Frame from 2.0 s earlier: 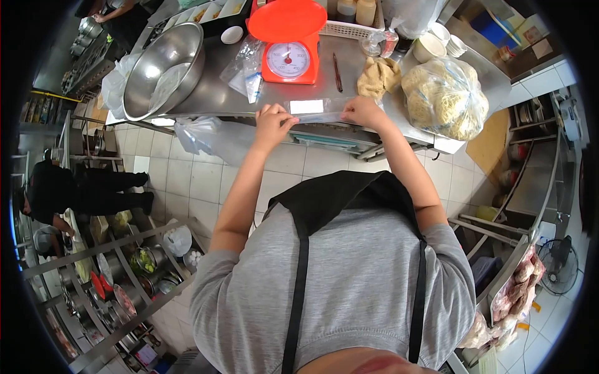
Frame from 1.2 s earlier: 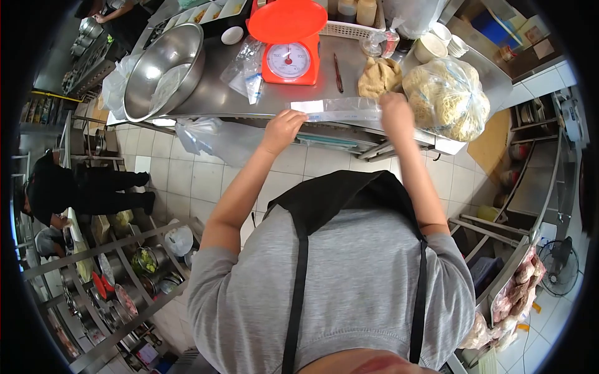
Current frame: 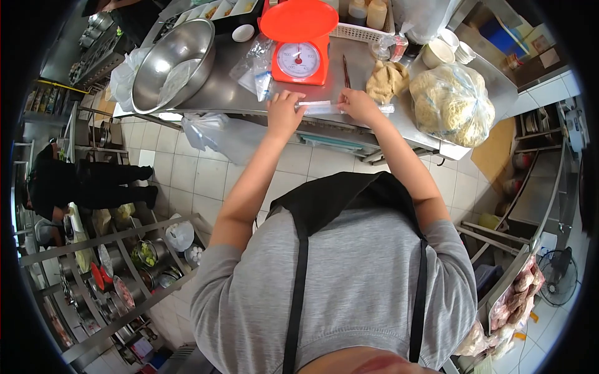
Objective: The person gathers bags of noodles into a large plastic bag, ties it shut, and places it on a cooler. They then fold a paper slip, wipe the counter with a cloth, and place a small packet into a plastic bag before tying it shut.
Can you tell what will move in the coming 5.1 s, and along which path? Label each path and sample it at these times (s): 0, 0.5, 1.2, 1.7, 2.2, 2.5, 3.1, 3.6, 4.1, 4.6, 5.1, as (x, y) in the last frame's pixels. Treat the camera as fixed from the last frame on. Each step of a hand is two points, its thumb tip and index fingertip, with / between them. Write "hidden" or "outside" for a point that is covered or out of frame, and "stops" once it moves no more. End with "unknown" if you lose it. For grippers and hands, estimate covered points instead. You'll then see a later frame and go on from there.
folded clear plastic bag strip with white label: (339, 108) (339, 106) (190, 110) (125, 67) (130, 44) (137, 36) (143, 44) (137, 50) (134, 55) (135, 66) (148, 67)
left hand: (306, 104)/(305, 98) (307, 105)/(304, 100) (159, 152)/(159, 151) (119, 127)/(123, 126) (122, 96)/(125, 97) (122, 84)/(126, 84) (126, 77)/(129, 75) (130, 68)/(134, 68) (127, 70)/(131, 68) (126, 79)/(126, 79) (131, 97)/(140, 97)
right hand: (339, 106)/(342, 101) (327, 110)/(332, 102) (287, 60)/(286, 59) (242, 30)/(246, 19) (267, 13)/(272, 13) (273, 11)/(281, 13) (270, 18)/(276, 20) (133, 56)/(136, 52) (130, 65)/(124, 55) (134, 73)/(127, 69) (153, 83)/(141, 82)

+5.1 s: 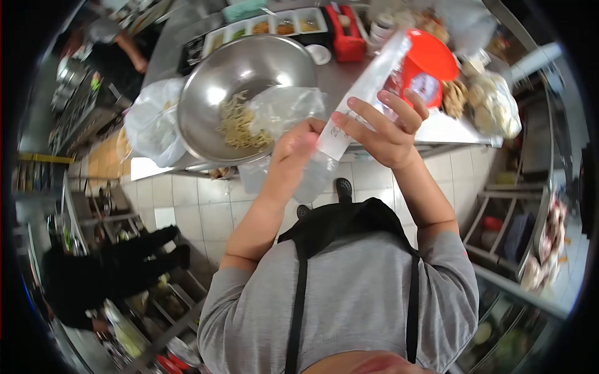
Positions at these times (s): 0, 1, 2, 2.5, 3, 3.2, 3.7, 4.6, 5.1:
folded clear plastic bag strip with white label: (365, 93) (531, 186) (531, 120) (507, 97) (517, 113) (519, 126) (517, 116) stops
large clear bag of noodle portions: (493, 106) (493, 106) (505, 111) (500, 111) (514, 109) (516, 110) (510, 108) stops
left hand: (331, 139)/(331, 138) (511, 199)/(506, 195) (519, 89)/(521, 91) (510, 92)/(507, 90) (529, 118)/(525, 114) (536, 120)/(531, 118) (522, 118)/(521, 116) (521, 118)/(520, 109) (518, 119)/(516, 102)
right hand: (355, 119)/(344, 114) (541, 189)/(538, 182) (533, 118)/(532, 117) (517, 103)/(516, 101) (525, 117)/(526, 109) (522, 124)/(524, 118) (524, 126)/(524, 122) (521, 119)/(519, 116) (523, 118)/(524, 114)

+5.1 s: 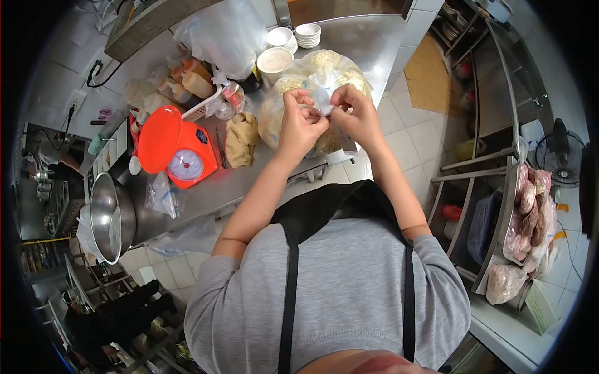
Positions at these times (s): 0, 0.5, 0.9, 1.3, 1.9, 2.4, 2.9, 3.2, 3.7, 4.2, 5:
folded clear plastic bag strip with white label: (325, 108) (342, 128) (327, 126) (307, 122) (277, 103) (367, 99) (436, 51) (452, 25) (461, 4) outside outside
large clear bag of noodle portions: (314, 101) (317, 102) (320, 101) (318, 103) (329, 106) (404, 114) (456, 81) (470, 53) (475, 24) outside outside
left hand: (325, 115)/(306, 90) (323, 111)/(332, 104) (296, 94)/(297, 91) (268, 109)/(261, 103) (289, 115)/(281, 109) (380, 99)/(362, 89) (448, 67)/(453, 74) (460, 43)/(466, 51) (466, 18)/(472, 24) outside outside
right hand: (333, 108)/(333, 99) (338, 114)/(334, 91) (323, 117)/(327, 100) (363, 70)/(368, 57) (365, 73)/(363, 81) (435, 105)/(422, 103) (487, 86)/(478, 84) (498, 65)/(492, 64) (494, 29)/(493, 30) (461, 0)/outside outside

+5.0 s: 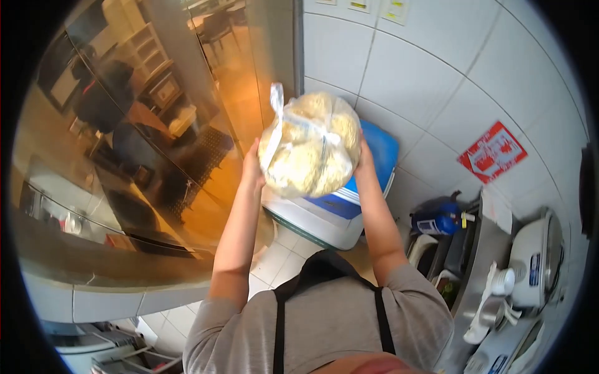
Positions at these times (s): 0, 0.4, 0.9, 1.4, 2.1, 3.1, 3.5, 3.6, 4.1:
folded clear plastic bag strip with white label: (275, 136) (288, 107) (288, 107) (288, 107) (288, 107) hidden hidden hidden hidden
large clear bag of noodle portions: (310, 145) (312, 124) stops
blue cooler with white rim: (351, 173) (351, 173) (336, 161) (331, 150) stops
small tan wiping cloth: outside outside outside outside outside (428, 365) (450, 371) (450, 371) hidden
left hand: (261, 136)/(278, 133) (276, 143)/(285, 150) (283, 159)/(298, 159) (286, 180)/(298, 186) (297, 256)/(300, 262) (343, 293)/(345, 293) (261, 320)/(267, 318) (243, 331)/(248, 329) (172, 369)/(173, 365)
right hand: (360, 128)/(348, 125) (357, 137)/(362, 133) (356, 189)/(365, 172) (374, 204)/(387, 189) outside (437, 367)/(438, 362) (445, 338)/(449, 330) (403, 333)/(405, 323) (194, 363)/(191, 357)

